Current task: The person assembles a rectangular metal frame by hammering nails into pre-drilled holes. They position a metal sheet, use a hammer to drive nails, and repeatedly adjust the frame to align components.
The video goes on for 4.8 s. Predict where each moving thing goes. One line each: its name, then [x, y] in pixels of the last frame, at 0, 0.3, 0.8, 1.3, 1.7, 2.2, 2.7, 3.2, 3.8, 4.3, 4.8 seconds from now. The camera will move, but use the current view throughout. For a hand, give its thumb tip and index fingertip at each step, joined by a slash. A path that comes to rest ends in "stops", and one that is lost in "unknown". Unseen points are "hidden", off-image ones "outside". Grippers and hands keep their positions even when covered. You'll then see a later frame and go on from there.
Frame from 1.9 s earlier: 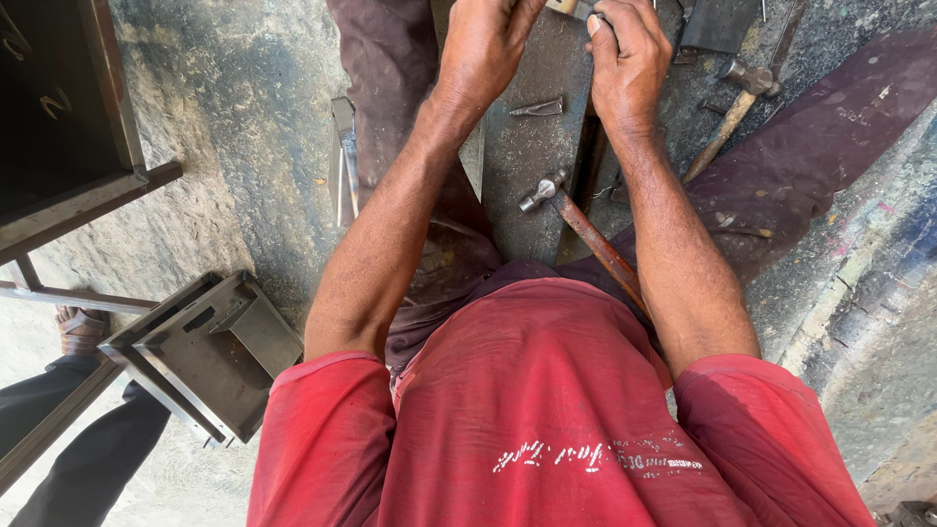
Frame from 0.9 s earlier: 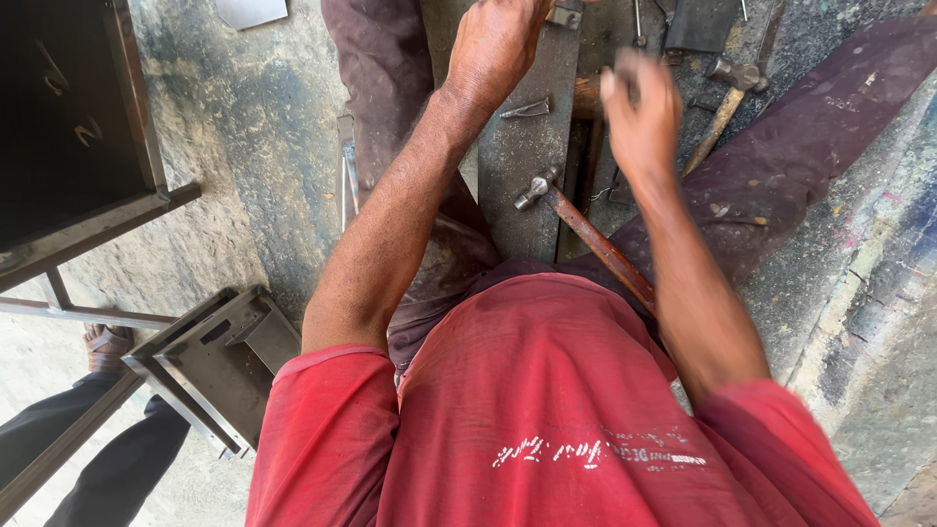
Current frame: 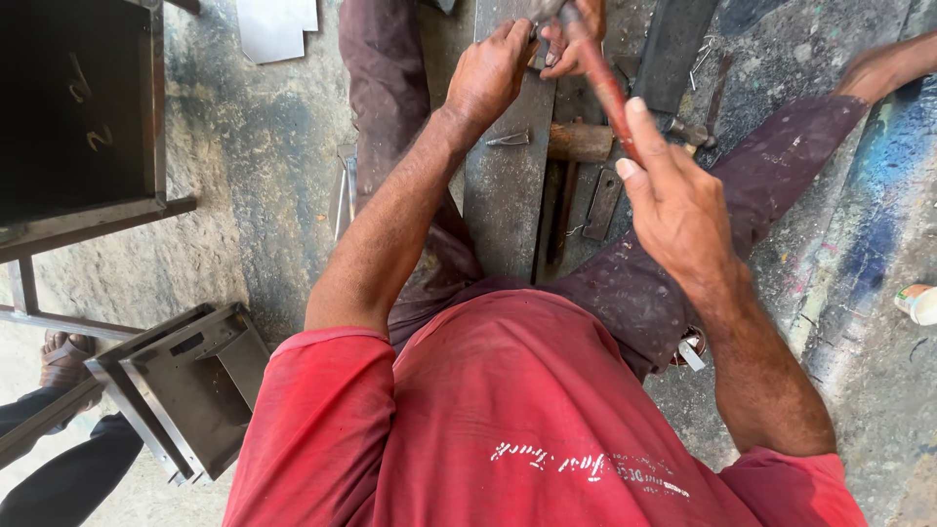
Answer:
ball-peen hammer with red handle: [605, 85] [639, 72] [596, 78] [640, 43] [714, 47] [592, 72] [668, 15] [666, 30] outside [609, 62] [696, 13]
small flat metal strip with hole: [537, 53] [538, 51] [537, 49] [539, 47] [539, 43] [544, 41] [545, 35] [547, 29] stops
left hand: [539, 41]/[529, 28] [531, 42]/[526, 26] [534, 39]/[526, 27] [533, 41]/[528, 28] [529, 42]/[529, 28] [532, 40]/[534, 21] [530, 36]/[533, 20] [530, 39]/[536, 17] [532, 31]/[535, 9] stops
right hand: [626, 164]/[642, 96] [638, 161]/[662, 97] [632, 163]/[645, 95] [645, 155]/[664, 88] [662, 154]/[705, 75] [657, 141]/[674, 68] [667, 150]/[694, 78] [662, 140]/[705, 63] [666, 136]/[712, 52] [636, 148]/[655, 67] [654, 135]/[685, 66]

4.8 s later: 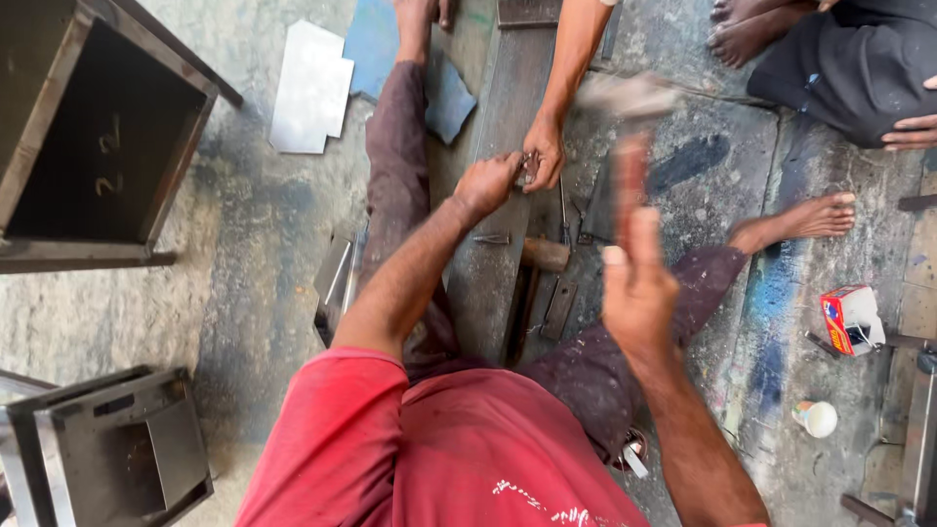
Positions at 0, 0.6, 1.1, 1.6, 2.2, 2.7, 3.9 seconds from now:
ball-peen hammer with red handle: [631, 179] [634, 169] [578, 189] [620, 284] [519, 341] [515, 353] [515, 353]
thin metal rod: hidden hidden hidden [517, 176] [435, 188] [417, 198] [465, 172]
small flat metal strip with hole: [526, 173] [526, 170] [528, 168] [517, 162] [468, 211] [449, 218] [468, 209]
left hand: [517, 170]/[521, 159] [516, 170]/[522, 157] [517, 167]/[526, 155] [518, 163]/[504, 160] [436, 165]/[439, 185] [416, 176]/[422, 193] [465, 185]/[453, 180]
right hand: [604, 250]/[624, 209] [606, 245]/[633, 196] [589, 253]/[599, 204] [606, 332]/[634, 293] [538, 341]/[536, 320] [489, 180]/[495, 173] unknown

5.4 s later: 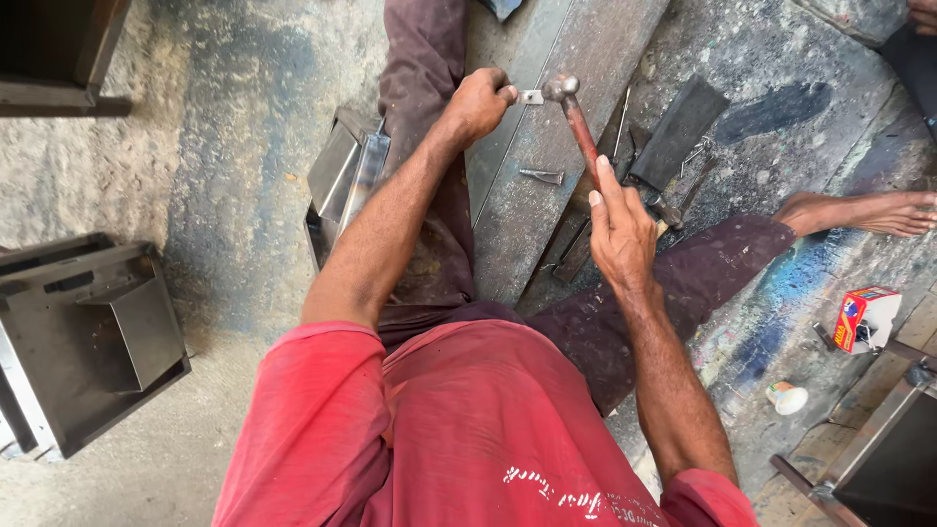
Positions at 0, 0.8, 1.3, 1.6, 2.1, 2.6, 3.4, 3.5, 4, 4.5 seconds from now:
ball-peen hammer with red handle: [586, 146] [590, 134] [611, 174] [613, 222] [590, 159] [606, 251] [585, 244] stops
small flat metal strip with hole: [529, 97] [532, 96] [534, 100] [537, 111] [538, 113] [523, 78] [456, 208] [458, 208] hidden hidden
left hand: [519, 86]/[511, 94] [519, 89]/[515, 91] [522, 92]/[514, 101] [526, 106]/[517, 108] [525, 109]/[515, 112] [508, 85]/[502, 90] [459, 178]/[460, 160] [472, 175]/[479, 160] outside outside
right hand: [596, 198]/[605, 161] [597, 184]/[602, 145] [609, 224]/[630, 188] [604, 259]/[627, 233] [585, 209]/[603, 177] [591, 270]/[613, 251] [643, 366]/[657, 359] [642, 390]/[647, 387] [585, 380]/[594, 379] [612, 402]/[617, 402]

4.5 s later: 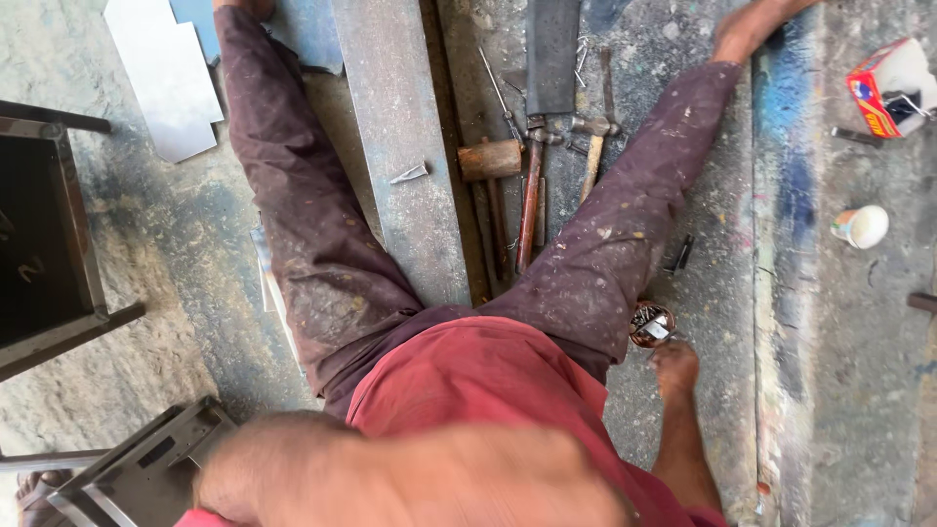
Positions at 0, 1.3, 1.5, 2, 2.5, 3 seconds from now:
T-handle tap wrench: hidden [390, 454] [376, 450] [404, 393] [422, 401] [446, 351]
left hand: outside/[586, 490] [224, 370]/[279, 387] [259, 378]/[312, 385] [348, 366]/[357, 371] [385, 406]/[365, 410] [406, 258]/[401, 293]
right hand: [659, 329]/[666, 326] [384, 458]/[369, 429] [376, 452]/[350, 432] [412, 421]/[367, 403] [411, 408]/[404, 403] [479, 321]/[441, 300]

